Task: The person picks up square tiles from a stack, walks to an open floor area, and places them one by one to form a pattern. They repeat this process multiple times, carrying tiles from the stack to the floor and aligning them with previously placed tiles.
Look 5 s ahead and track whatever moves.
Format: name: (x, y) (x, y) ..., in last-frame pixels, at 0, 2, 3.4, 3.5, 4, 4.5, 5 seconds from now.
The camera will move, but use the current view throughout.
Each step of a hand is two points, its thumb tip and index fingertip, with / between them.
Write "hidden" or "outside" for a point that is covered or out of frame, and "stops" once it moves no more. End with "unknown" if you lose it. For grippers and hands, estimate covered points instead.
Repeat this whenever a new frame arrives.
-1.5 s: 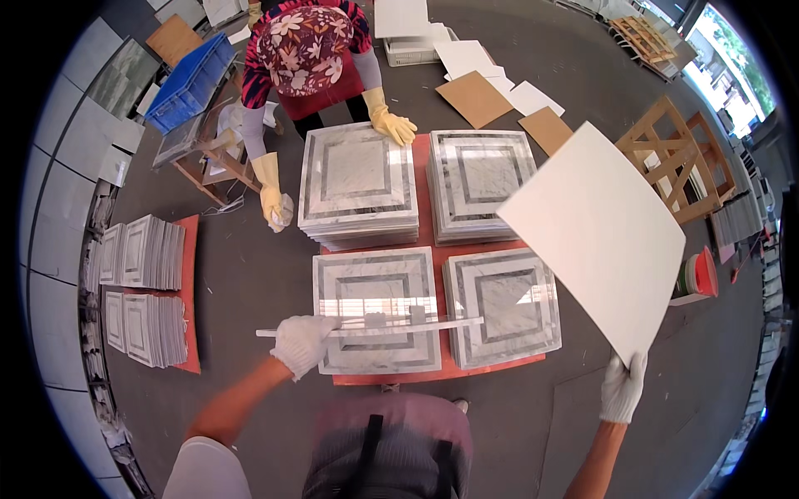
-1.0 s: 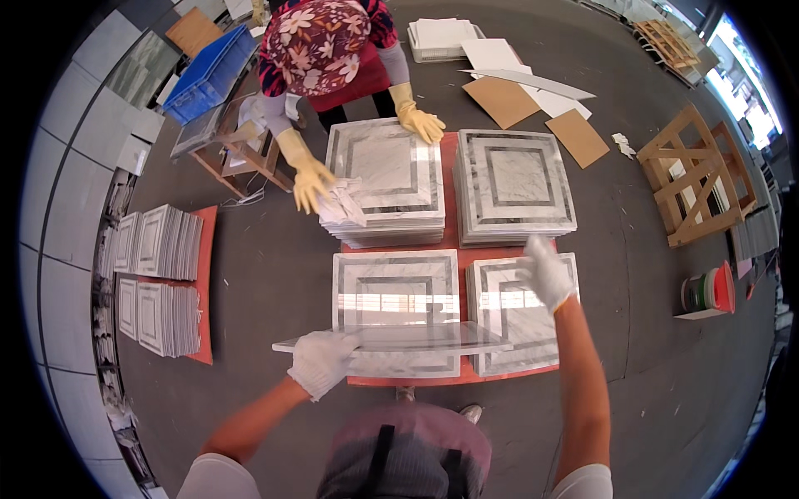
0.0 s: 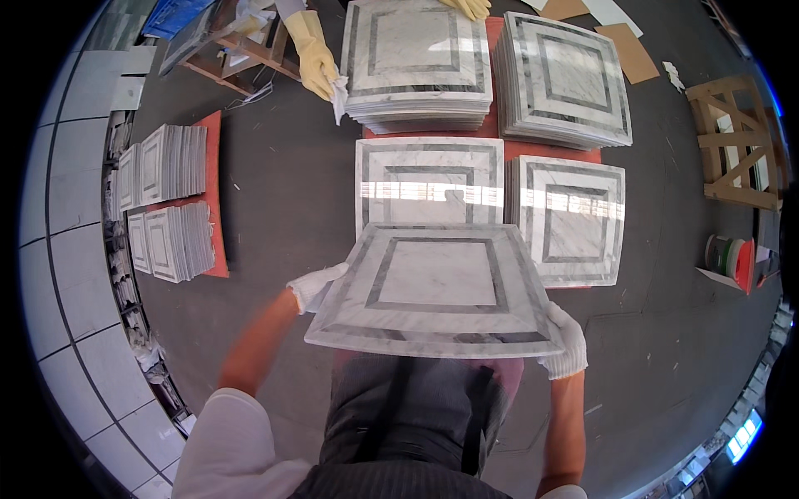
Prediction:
white marble tile with grey square borders: (434, 279) outside outside outside outside outside outside
left hand: (347, 266)/(358, 274) outside/(549, 495) outside outside outside outside outside
right hand: (551, 304)/(535, 295) outside outside outside outside outside outside

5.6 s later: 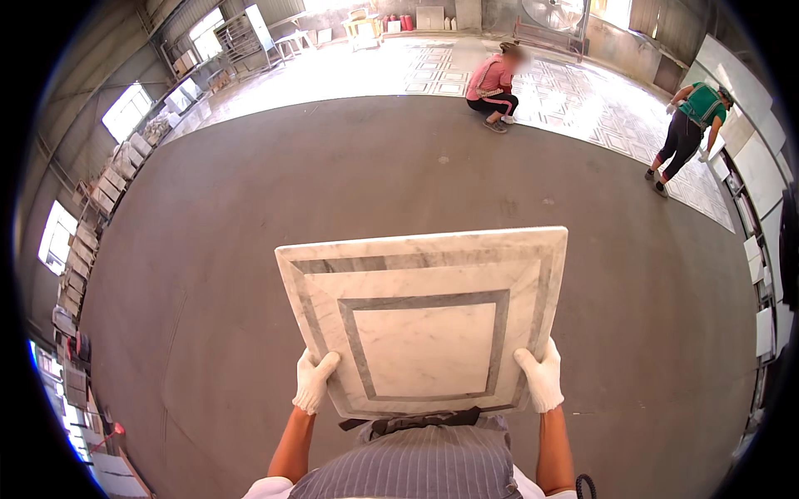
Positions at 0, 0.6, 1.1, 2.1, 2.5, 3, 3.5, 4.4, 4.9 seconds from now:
white marble tile with grey square borders: (426, 339) (405, 312) (398, 295) (407, 305) (419, 321) (424, 326) (430, 332) (505, 252) (570, 224)
left hand: (336, 354)/(333, 341) (318, 323)/(319, 310) (317, 292)/(322, 283) (322, 306)/(327, 292) (334, 306)/(341, 295) (340, 305)/(346, 294) (348, 306)/(353, 295) (445, 196)/(445, 194) (535, 175)/(526, 177)
right hand: (521, 350)/(528, 334) (503, 329)/(513, 314) (485, 329)/(497, 320) (493, 343)/(503, 337) (496, 375)/(507, 370) (499, 379)/(510, 375) (499, 385)/(510, 380) (550, 330)/(560, 328) (605, 277)/(602, 284)

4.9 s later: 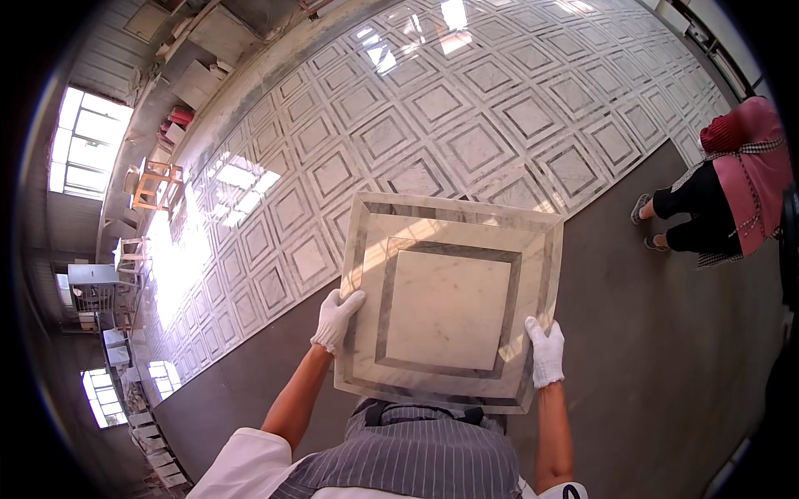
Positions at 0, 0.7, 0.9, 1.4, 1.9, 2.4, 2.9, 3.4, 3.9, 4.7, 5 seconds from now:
white marble tile with grey square borders: (446, 306) (427, 273) (424, 267) (445, 256) (455, 251) stops
left hand: (362, 294)/(359, 298) (390, 233)/(383, 239) (398, 226)/(391, 232) (430, 220)/(422, 224) (441, 219)/(435, 223) (441, 218)/(436, 222) (440, 219)/(433, 224) (442, 220)/(433, 223) (437, 215)/(435, 212) (421, 260)/(416, 262) (417, 258)/(415, 260)
right hand: (532, 318)/(535, 316) (480, 310)/(480, 320) (466, 304)/(464, 315) (472, 290)/(468, 298) (478, 283)/(476, 290) (479, 283)/(477, 290) (479, 284)/(475, 292) (479, 283)/(476, 294) (481, 283)/(479, 296) (478, 263)/(473, 274) (475, 287)/(478, 300)

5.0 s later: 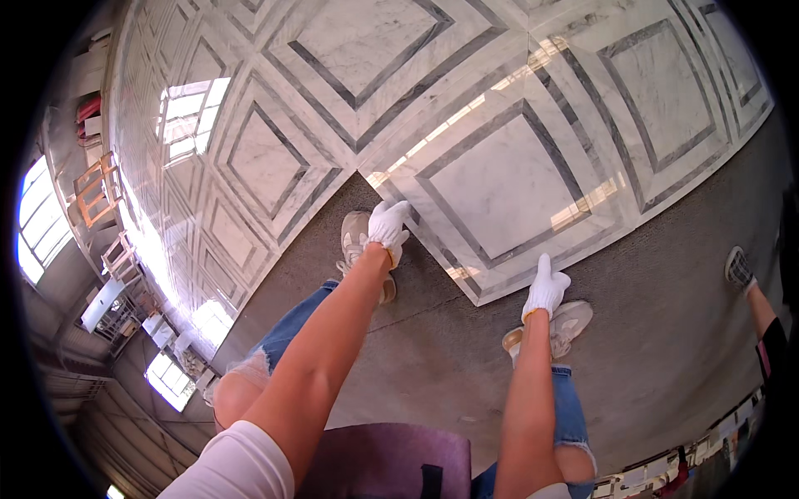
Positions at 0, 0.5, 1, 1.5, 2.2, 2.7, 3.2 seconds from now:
left hand: (404, 206)/(401, 200) (403, 199)/(406, 202) (418, 212)/(408, 195) (383, 383)/(390, 374) (384, 494)/(382, 474) outside unknown
right hand: (546, 255)/(550, 275) (551, 253)/(553, 274) (530, 270)/(558, 270) (508, 469)/(533, 433) outside/(552, 490) outside unknown

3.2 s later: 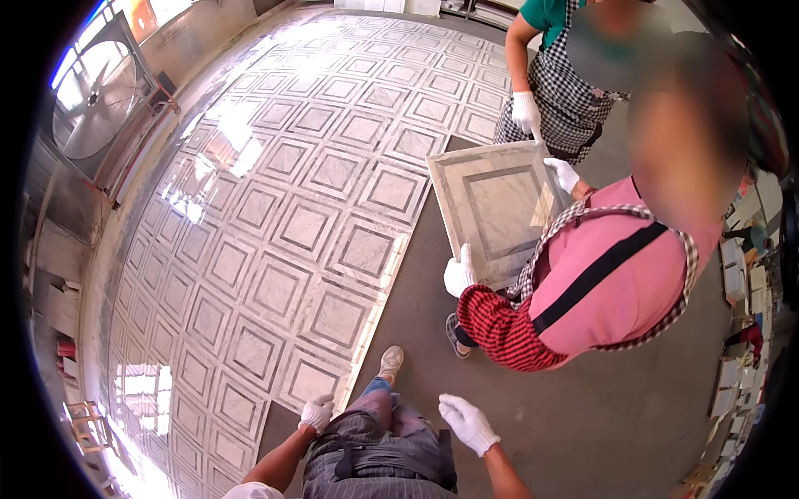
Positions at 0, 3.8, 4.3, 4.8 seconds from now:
left hand: (331, 402)/(332, 397) (718, 315)/(717, 315) (725, 310)/(724, 310) (745, 318)/(743, 318)
right hand: (443, 409)/(444, 397) (679, 424)/(675, 423) (742, 358)/(740, 358) (723, 390)/(721, 390)

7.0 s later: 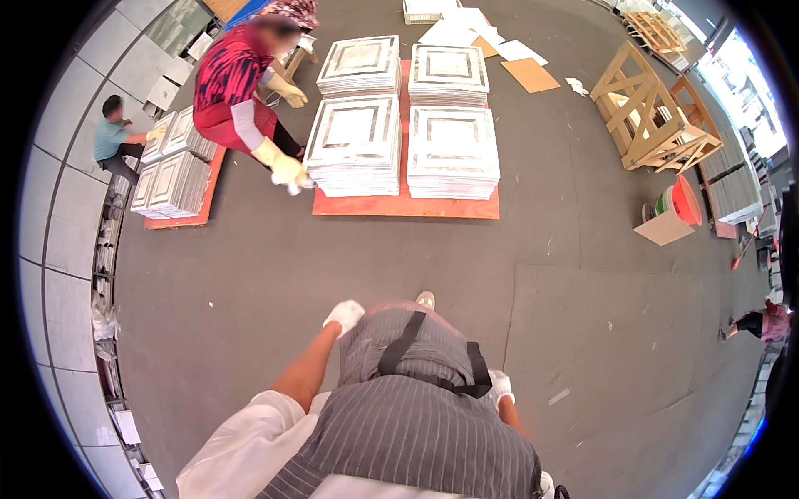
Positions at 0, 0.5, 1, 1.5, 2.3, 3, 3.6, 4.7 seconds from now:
white marble tile with grey square borders: (452, 141) (452, 141) (452, 141) (452, 141) (444, 168) (444, 166) (447, 161) (454, 149)
left hand: (360, 312)/(360, 315) (390, 245)/(391, 249) (425, 201)/(417, 202) (420, 195)/(407, 192) (402, 196)/(396, 202) (399, 180)/(391, 197) (400, 173)/(404, 179) (403, 130)/(405, 143)
right hand: (485, 373)/(485, 372) (514, 293)/(509, 296) (529, 198)/(526, 202) (501, 196)/(507, 196) (486, 197)/(496, 201) (489, 192)/(501, 200) (494, 166)/(493, 168) (517, 144)/(508, 152)

